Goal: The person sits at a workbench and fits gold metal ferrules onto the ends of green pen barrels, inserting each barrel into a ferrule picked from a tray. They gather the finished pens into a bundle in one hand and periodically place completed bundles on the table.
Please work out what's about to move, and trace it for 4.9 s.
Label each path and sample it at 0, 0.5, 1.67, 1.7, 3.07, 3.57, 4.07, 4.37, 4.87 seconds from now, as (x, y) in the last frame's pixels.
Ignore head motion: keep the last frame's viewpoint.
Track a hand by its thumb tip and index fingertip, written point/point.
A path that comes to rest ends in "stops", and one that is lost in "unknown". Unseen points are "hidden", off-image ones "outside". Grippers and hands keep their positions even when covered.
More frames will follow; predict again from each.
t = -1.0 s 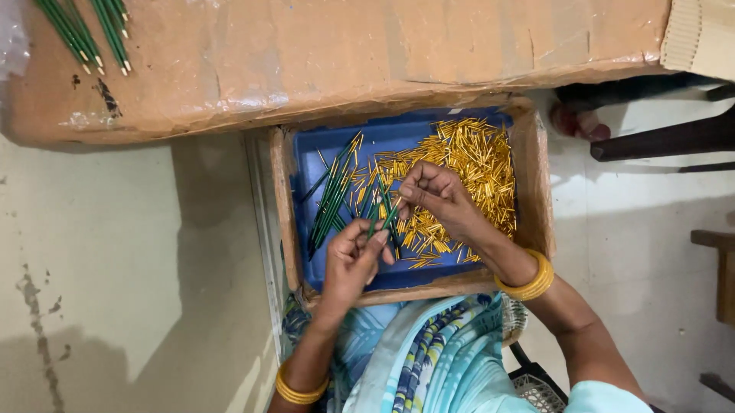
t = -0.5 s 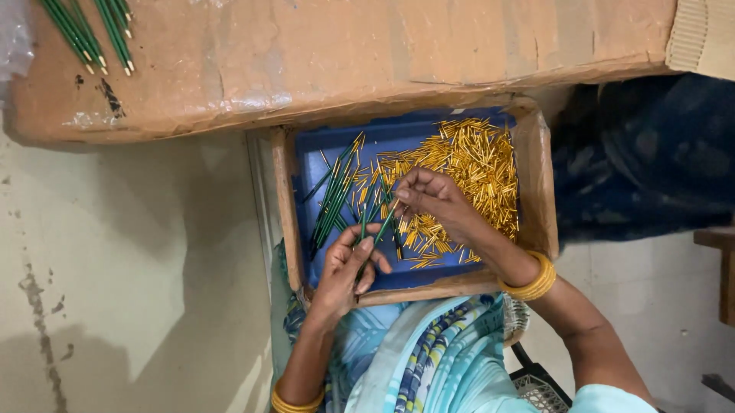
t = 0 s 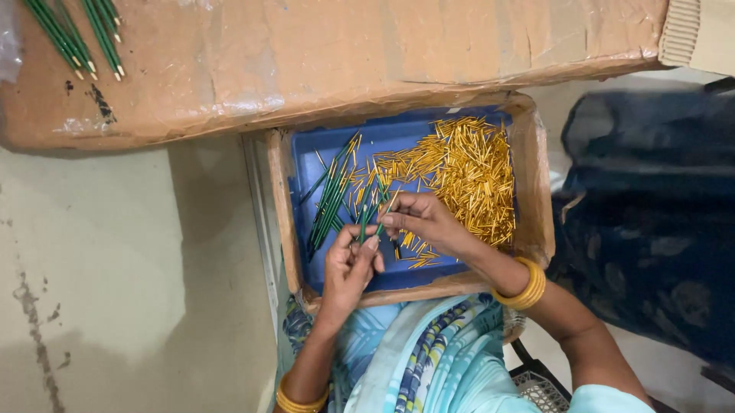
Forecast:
green pen barrel: (381, 226) (356, 252) hidden hidden hidden hidden hidden hidden hidden
green pen barrel: (363, 227) hidden (386, 232) (386, 232) hidden hidden hidden hidden hidden
left hand: (373, 242)/(378, 231) (344, 247)/(345, 232) (372, 245)/(386, 234) (372, 245)/(387, 234) (348, 300)/(349, 290) unknown
right hand: (390, 215)/(384, 216) (399, 172)/(386, 158) (414, 182)/(412, 185) (413, 183)/(412, 187) unknown

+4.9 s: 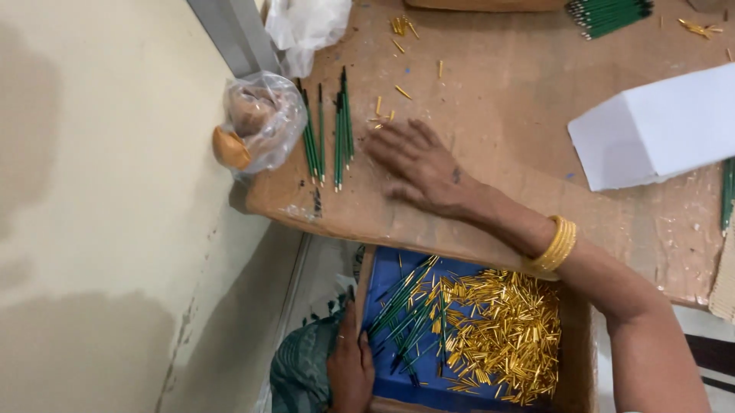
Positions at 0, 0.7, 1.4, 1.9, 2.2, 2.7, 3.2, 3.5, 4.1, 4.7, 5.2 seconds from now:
small bunch of gold ferrules: (381, 117) (381, 117) (380, 120) (391, 119) (397, 122) (397, 122) (397, 122) (396, 121) (407, 54) (377, 27) (407, 41)
single gold ferrule: hidden hidden hidden hidden (400, 177) (425, 156) stops
left hand: (362, 334)/(349, 302) (361, 335)/(348, 305) (360, 338)/(348, 304) (360, 338)/(348, 305) (360, 337)/(347, 305) (359, 336)/(347, 304) (360, 336)/(348, 303) (359, 336)/(348, 303) (355, 338)/(343, 308) (352, 339)/(342, 311) (345, 337)/(335, 308)
right hand: (384, 204)/(365, 149) (401, 132)/(401, 126) (396, 194)/(367, 137) (388, 141)/(385, 134) (407, 170)/(402, 163) (441, 171)/(448, 165) (471, 159)/(475, 151) (423, 161)/(393, 132) (410, 109)/(393, 56) (373, 62)/(364, 19) (392, 70)/(401, 16)

